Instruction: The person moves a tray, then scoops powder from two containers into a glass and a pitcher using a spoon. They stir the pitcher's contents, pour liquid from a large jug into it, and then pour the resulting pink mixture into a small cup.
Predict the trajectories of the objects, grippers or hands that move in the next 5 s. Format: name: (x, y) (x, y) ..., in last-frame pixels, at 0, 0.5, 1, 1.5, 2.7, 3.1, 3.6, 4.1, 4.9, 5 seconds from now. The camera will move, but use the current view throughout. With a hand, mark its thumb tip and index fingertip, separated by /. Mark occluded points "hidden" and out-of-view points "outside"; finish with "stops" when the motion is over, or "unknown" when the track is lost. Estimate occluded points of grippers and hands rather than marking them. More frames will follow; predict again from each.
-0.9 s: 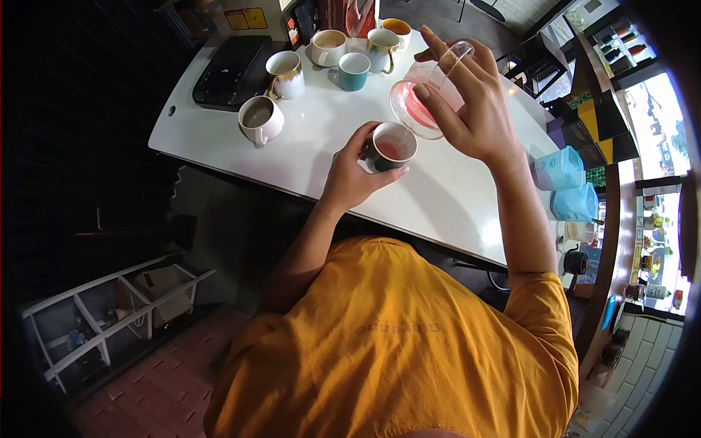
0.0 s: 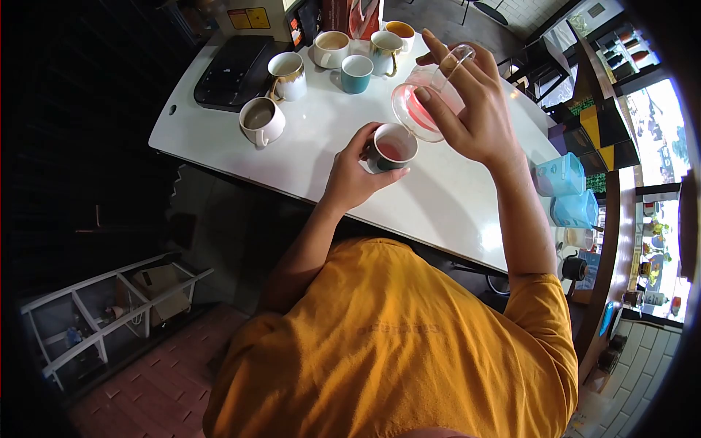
clear glass pitcher: (430, 100) (429, 100) (425, 100) (421, 100) (419, 101) (419, 104) (419, 108) (422, 107) (478, 125) (481, 135)
small teal cup with pink drink: (392, 148) (391, 147) (390, 148) (388, 149) (387, 146) (390, 148) (391, 150) (392, 150) (385, 152) (372, 145)
left hand: (406, 169)/(384, 124) (405, 168)/(383, 123) (404, 168)/(382, 123) (402, 169)/(381, 125) (402, 165)/(379, 121) (404, 167)/(381, 123) (404, 170)/(383, 124) (406, 170)/(385, 123) (398, 170)/(378, 128) (384, 161)/(362, 123)
right hand: (423, 88)/(421, 38) (422, 89)/(419, 39) (417, 87)/(412, 33) (414, 90)/(409, 42) (409, 92)/(407, 43) (410, 94)/(417, 60) (408, 100)/(417, 68) (407, 102)/(417, 56) (516, 99)/(504, 88) (520, 111)/(512, 99)

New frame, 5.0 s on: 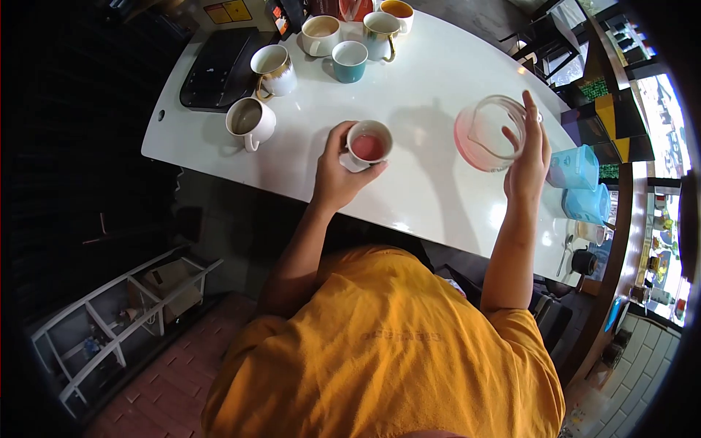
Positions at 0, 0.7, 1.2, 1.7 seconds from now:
clear glass pitcher: (491, 134) (506, 162) (521, 180) (534, 197)
small teal cup with pink drink: (368, 145) (317, 97) (313, 89) (313, 89)
left hand: (383, 162)/(356, 121) (338, 100)/(302, 84) (343, 103)/(300, 100) (386, 80)/(333, 69)
right hand: (536, 110)/(526, 92) (548, 145)/(539, 129) unknown

